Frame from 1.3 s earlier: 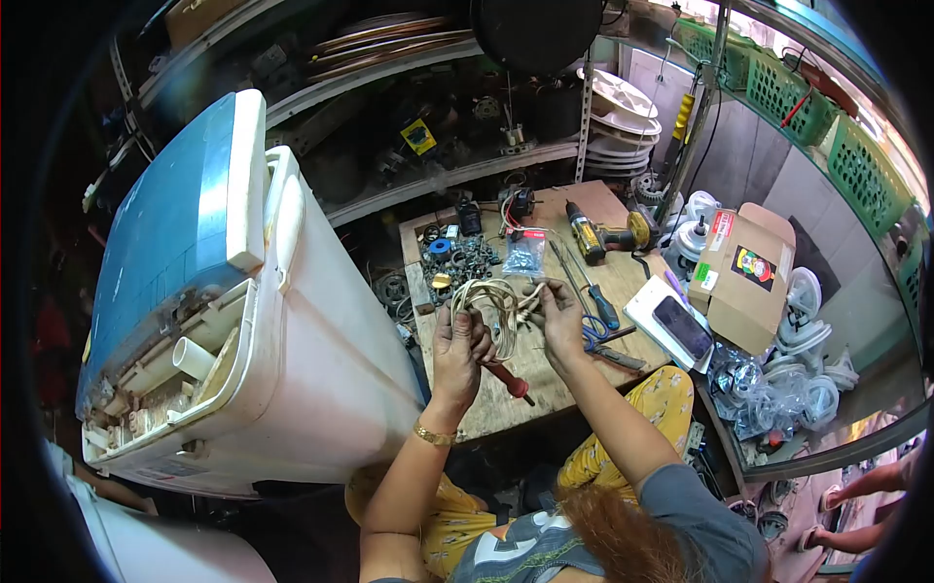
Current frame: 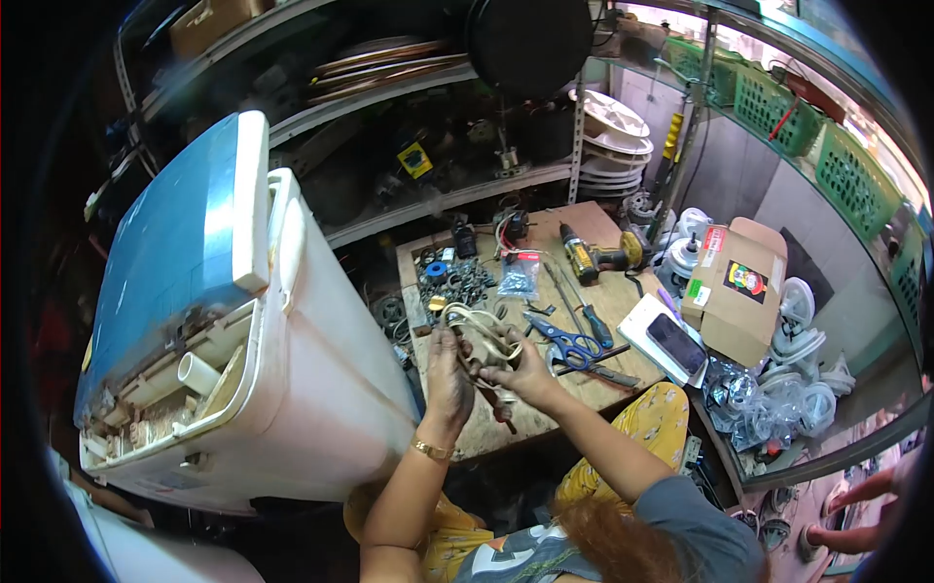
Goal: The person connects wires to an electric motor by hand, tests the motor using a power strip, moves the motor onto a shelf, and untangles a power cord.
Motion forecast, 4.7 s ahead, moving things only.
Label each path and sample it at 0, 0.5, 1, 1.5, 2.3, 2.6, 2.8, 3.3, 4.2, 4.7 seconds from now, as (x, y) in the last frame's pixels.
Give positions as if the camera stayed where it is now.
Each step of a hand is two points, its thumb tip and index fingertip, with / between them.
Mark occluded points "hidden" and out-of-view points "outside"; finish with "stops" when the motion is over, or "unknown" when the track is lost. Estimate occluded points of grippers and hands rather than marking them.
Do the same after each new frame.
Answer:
red soldering iron with coiled white cord: (479, 344) (468, 338) (493, 334) (545, 234) (660, 68) (663, 81) (674, 100) (682, 99) (682, 99) hidden
blue-handled screwdriver and T-wrench: (584, 312) (584, 312) (584, 312) (584, 312) (584, 312) (584, 312) (584, 312) (584, 312) (574, 307) (616, 294)
left hand: (444, 330)/(453, 328) (424, 319)/(443, 317) (450, 320)/(465, 316) (481, 332)/(462, 291) (511, 391)/(503, 363) (507, 386)/(497, 362) stops
right hand: (480, 376)/(489, 334) (501, 373)/(498, 324) (527, 375)/(514, 319) (564, 208)/(554, 203) (674, 53)/(678, 51) (676, 61)/(684, 61) (683, 84)/(694, 70) (608, 278)/(610, 263) (575, 326)/(582, 315) (628, 318)/(628, 302)

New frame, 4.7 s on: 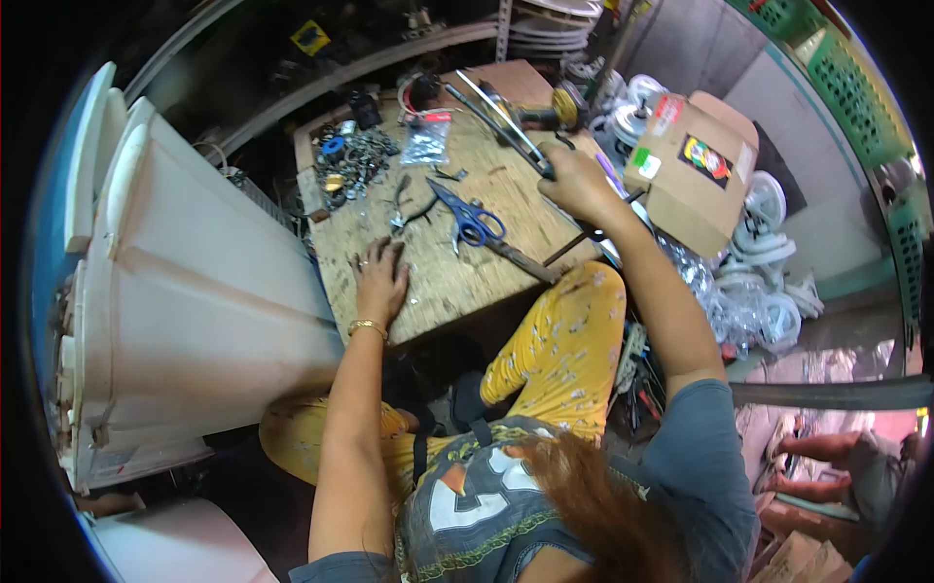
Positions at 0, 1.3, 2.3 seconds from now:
blue-handled screwdriver and T-wrench: (528, 152) (642, 350) (629, 340)
right hand: (543, 181)/(545, 162) (630, 371)/(644, 360) (563, 379)/(566, 366)

